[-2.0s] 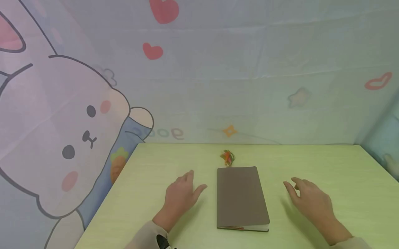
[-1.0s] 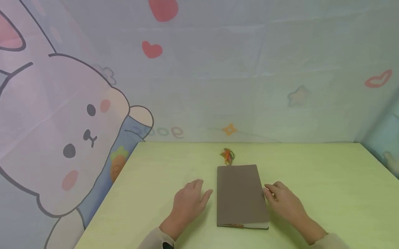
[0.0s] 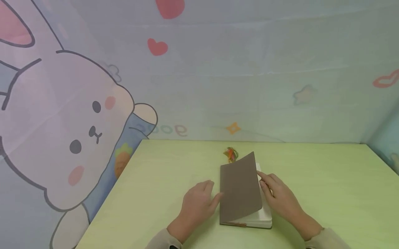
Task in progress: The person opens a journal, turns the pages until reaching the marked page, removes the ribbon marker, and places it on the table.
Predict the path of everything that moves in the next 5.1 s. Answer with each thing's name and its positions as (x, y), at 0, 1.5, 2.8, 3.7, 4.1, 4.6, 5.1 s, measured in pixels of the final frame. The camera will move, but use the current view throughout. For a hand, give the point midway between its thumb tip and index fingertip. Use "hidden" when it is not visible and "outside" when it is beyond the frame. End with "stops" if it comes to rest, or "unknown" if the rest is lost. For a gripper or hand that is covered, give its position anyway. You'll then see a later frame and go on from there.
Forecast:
brown journal: (244, 194) (243, 193) (231, 195) (224, 198) stops
left hand: (216, 185) (222, 173) (190, 179) (181, 190) (186, 191) (188, 192) unknown
right hand: (254, 175) (232, 169) (244, 194) (247, 210) (248, 211) (246, 209) (243, 205)

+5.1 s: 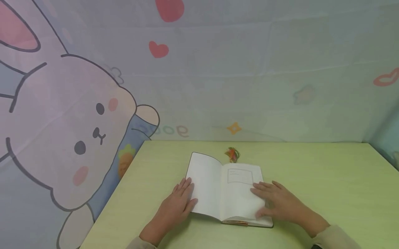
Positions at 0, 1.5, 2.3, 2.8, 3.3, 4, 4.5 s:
right hand: (249, 197) (242, 191) (217, 203) (214, 213) (212, 218) (219, 213) (235, 204)

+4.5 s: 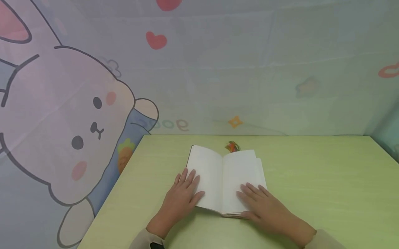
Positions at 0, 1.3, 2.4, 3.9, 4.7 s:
right hand: (236, 198) (252, 185) (239, 188) (237, 187) (244, 190)

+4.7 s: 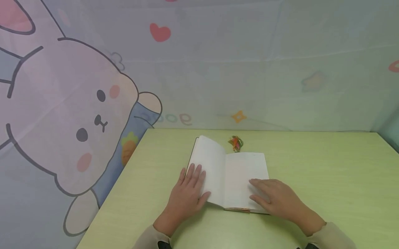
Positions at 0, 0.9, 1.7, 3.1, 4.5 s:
right hand: (246, 186) (251, 191) (252, 189) (247, 176) (235, 180)

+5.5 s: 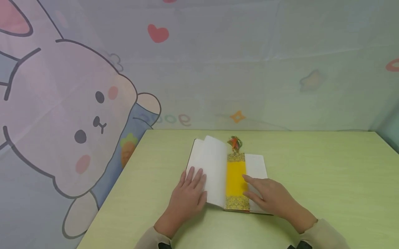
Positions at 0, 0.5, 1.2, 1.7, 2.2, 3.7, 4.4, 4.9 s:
yellow bookmark with green tassel: (237, 181) (237, 181) (236, 181) (237, 181) (236, 181) (254, 177) (271, 178) (285, 180)
right hand: (240, 181) (244, 175) (245, 174) (242, 179) (238, 183) (256, 173) (272, 174) (285, 177)

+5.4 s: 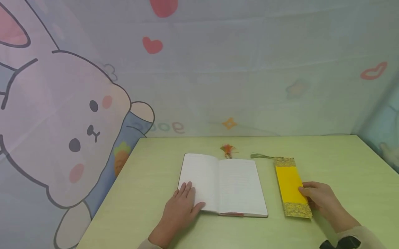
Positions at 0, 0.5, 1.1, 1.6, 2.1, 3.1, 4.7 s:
yellow bookmark with green tassel: (291, 186) (304, 188) (308, 191) stops
right hand: (292, 183) (304, 184) (311, 188) (314, 193) (314, 193) (287, 173) (254, 188)

